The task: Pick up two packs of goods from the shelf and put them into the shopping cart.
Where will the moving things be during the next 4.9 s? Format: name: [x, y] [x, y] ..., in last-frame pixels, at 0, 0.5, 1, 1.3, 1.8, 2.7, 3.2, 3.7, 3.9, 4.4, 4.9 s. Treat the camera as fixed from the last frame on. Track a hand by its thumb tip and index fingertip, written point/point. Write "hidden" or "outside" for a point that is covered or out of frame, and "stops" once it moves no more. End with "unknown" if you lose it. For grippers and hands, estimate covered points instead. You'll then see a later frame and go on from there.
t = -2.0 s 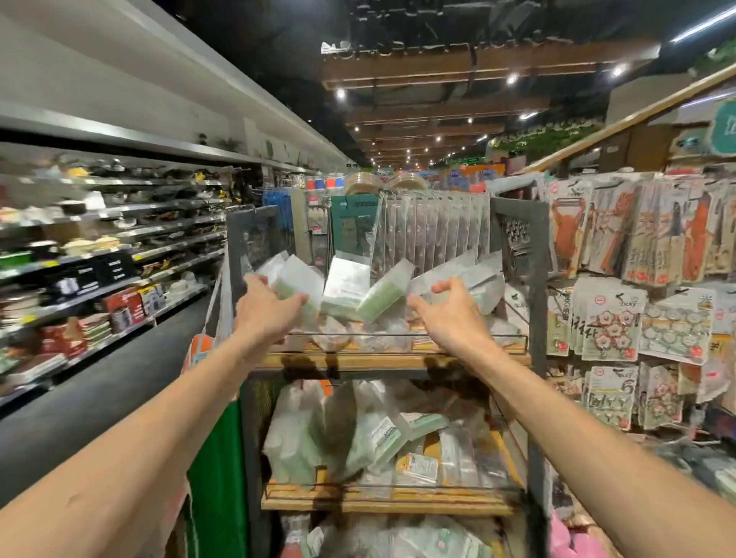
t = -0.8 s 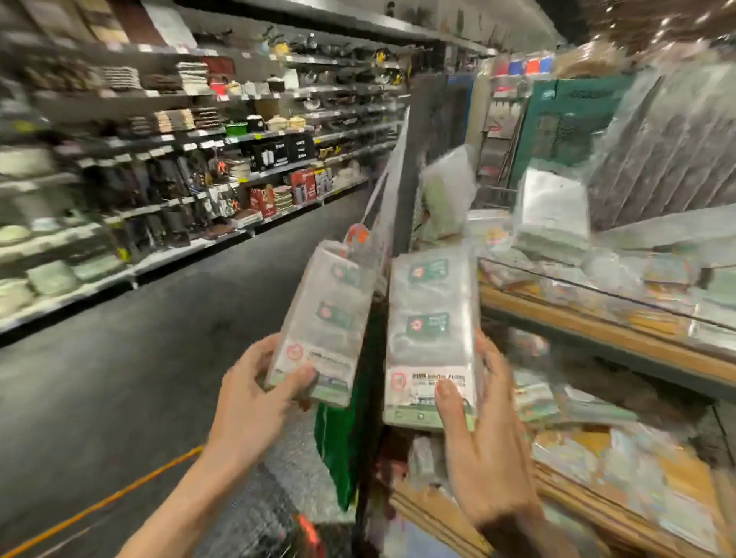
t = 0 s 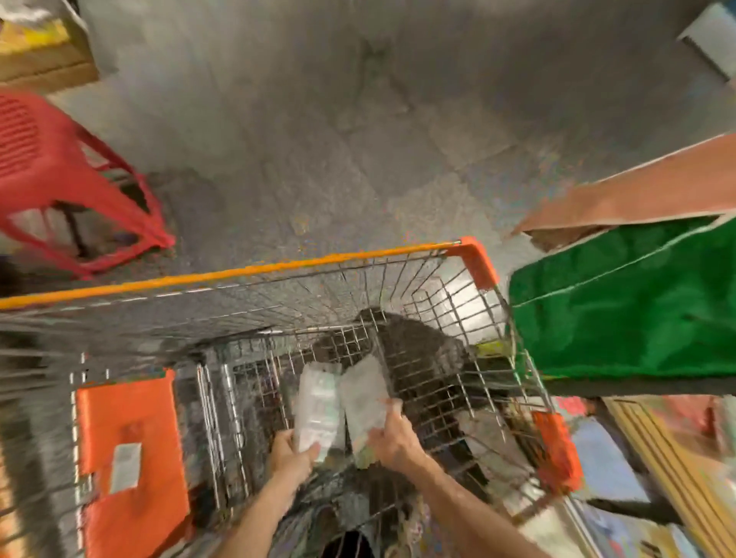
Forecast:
clear and green dental floss multipack: [317, 410] [316, 428] hidden hidden hidden hidden [352, 548] hidden hidden hidden hidden
clear and green dental floss multipack: hidden hidden hidden hidden hidden hidden [437, 364] [313, 419] [314, 426] [323, 480] [323, 480]
clear and green dental floss multipack: hidden hidden hidden hidden hidden hidden [515, 382] [368, 409] [364, 414] [383, 459] [383, 459]
left hand: [319, 451]/[303, 440] [321, 421]/[313, 397] outside unknown
right hand: [376, 434]/[393, 404] [386, 411]/[405, 381] outside unknown

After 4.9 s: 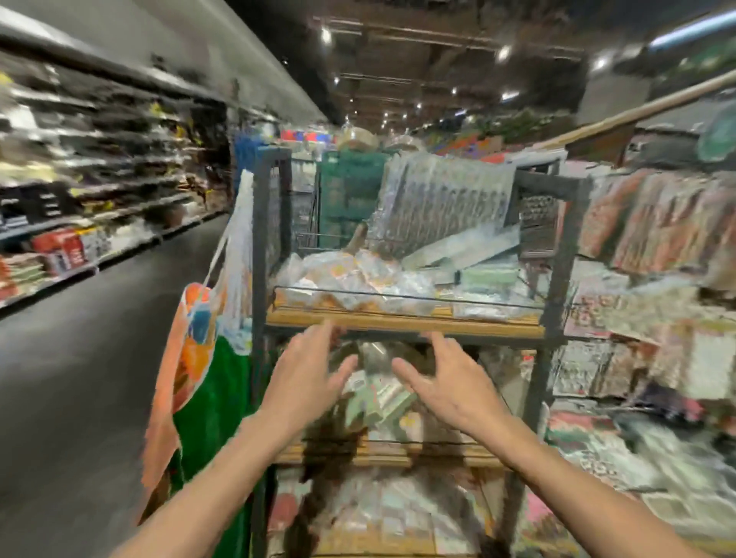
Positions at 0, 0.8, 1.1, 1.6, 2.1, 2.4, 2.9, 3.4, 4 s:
clear and green dental floss multipack: [443, 250] [471, 237] [466, 218] [347, 230] outside outside outside hidden hidden
clear and green dental floss multipack: [483, 250] [478, 256] [487, 241] [403, 256] outside outside outside hidden hidden
left hand: [357, 355]/[345, 332] [456, 259]/[445, 238] [446, 233]/[435, 225] [328, 251]/[329, 253] outside outside outside [140, 536]/[136, 492] [328, 251]/[318, 245]
right hand: [395, 360]/[418, 338] [478, 235]/[529, 222] [494, 230]/[523, 215] [413, 251]/[438, 223] outside outside outside outside/[186, 498] [364, 260]/[376, 251]

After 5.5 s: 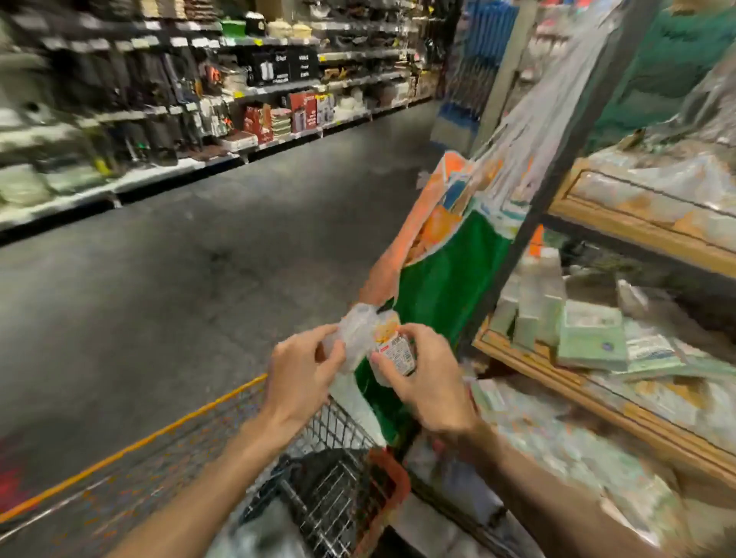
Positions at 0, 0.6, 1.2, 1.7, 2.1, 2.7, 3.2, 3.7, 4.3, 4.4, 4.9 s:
small clear floss box with orange label: [354, 334] outside hidden hidden hidden hidden hidden hidden hidden hidden hidden
small clear floss box with orange label: [392, 347] outside outside hidden hidden hidden hidden hidden hidden hidden hidden
small clear floss box with orange label: hidden hidden hidden hidden [670, 153] [646, 157] [637, 135] [297, 417] outside outside hidden
small clear floss box with orange label: hidden hidden hidden hidden outside outside outside [346, 406] outside outside outside
left hand: [343, 339]/[341, 329] outside [255, 483]/[251, 456] [584, 291]/[581, 259] [671, 152]/[656, 137] [647, 169]/[630, 139] [651, 147]/[643, 90] [316, 423]/[287, 407] outside outside [233, 502]/[216, 479]
right hand: [374, 354]/[396, 331] [272, 556]/[278, 537] [281, 461]/[298, 420] [673, 292]/[703, 261] outside [675, 191]/[673, 156] [722, 139]/[721, 128] [343, 407]/[354, 405] outside outside [251, 499]/[269, 469]

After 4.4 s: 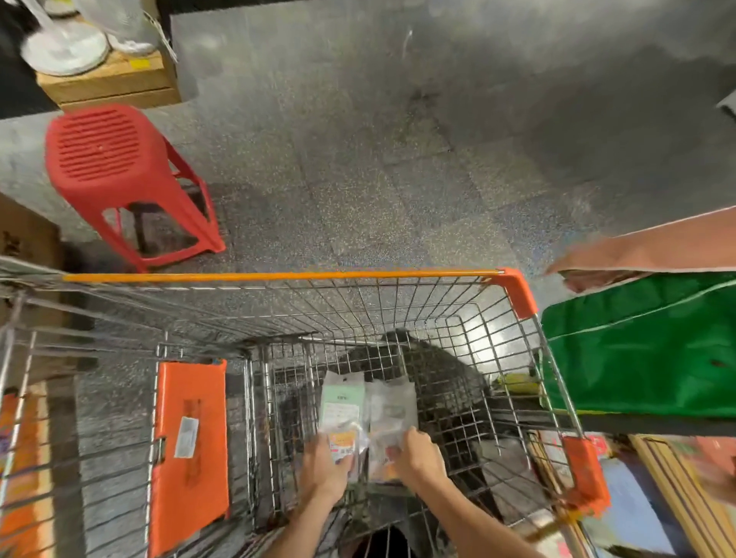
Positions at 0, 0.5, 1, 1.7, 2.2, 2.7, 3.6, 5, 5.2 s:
small clear floss box with orange label: [386, 453] [394, 472] hidden hidden hidden hidden hidden hidden hidden
left hand: [351, 456]/[336, 445] [418, 386]/[407, 350] unknown
right hand: [394, 448]/[400, 451] [448, 404]/[467, 381] unknown

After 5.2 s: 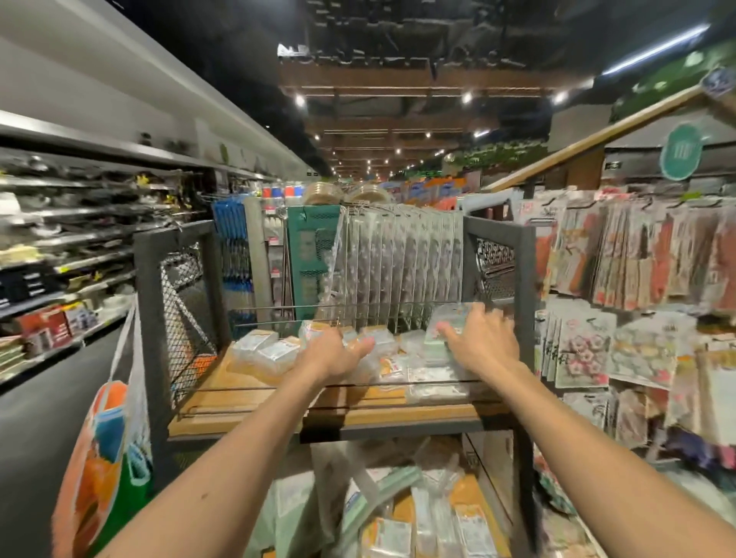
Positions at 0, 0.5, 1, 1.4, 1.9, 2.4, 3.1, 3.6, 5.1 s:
small clear floss box: [351, 342] [359, 335] [178, 397] outside hidden hidden hidden hidden hidden
clear and green dental floss multipack: [449, 326] [455, 323] [258, 369] outside hidden hidden hidden hidden hidden
small clear floss box with orange label: hidden hidden hidden hidden hidden hidden hidden [280, 350] outside
small clear floss box with orange label: hidden hidden hidden hidden hidden hidden hidden [381, 360] outside
left hand: [375, 336]/[337, 335] [381, 345]/[352, 325] [199, 414]/[188, 359] outside unknown
right hand: [440, 323]/[478, 307] [457, 322]/[475, 307] [297, 387]/[309, 335] outside outside unknown

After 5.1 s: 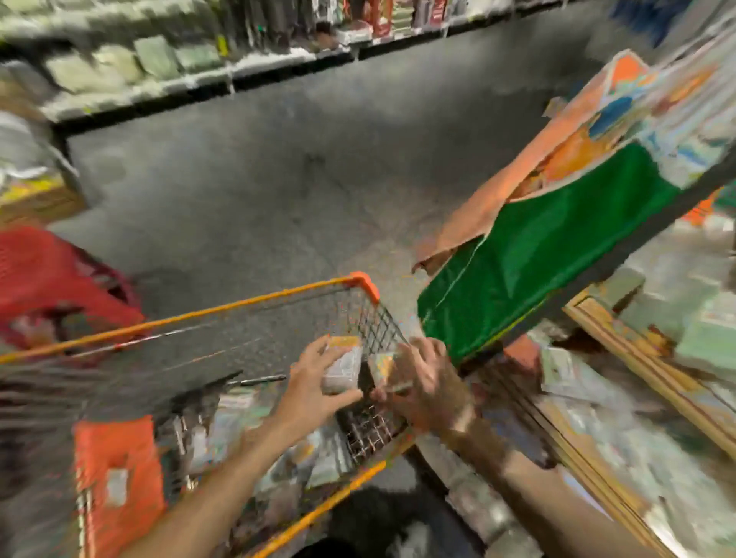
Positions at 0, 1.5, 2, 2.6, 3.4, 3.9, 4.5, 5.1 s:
small clear box of white floss picks: hidden hidden outside outside [382, 281] [253, 462] hidden hidden
small clear box of white floss picks: hidden hidden outside outside [443, 271] [280, 442] hidden hidden
left hand: [368, 395]/[352, 350] outside outside outside [399, 296]/[378, 276] [265, 472]/[251, 462] [277, 358]/[271, 333] outside
right hand: [376, 388]/[400, 357] outside outside outside [429, 290]/[449, 253] [287, 452]/[288, 426] [297, 354]/[301, 328] outside

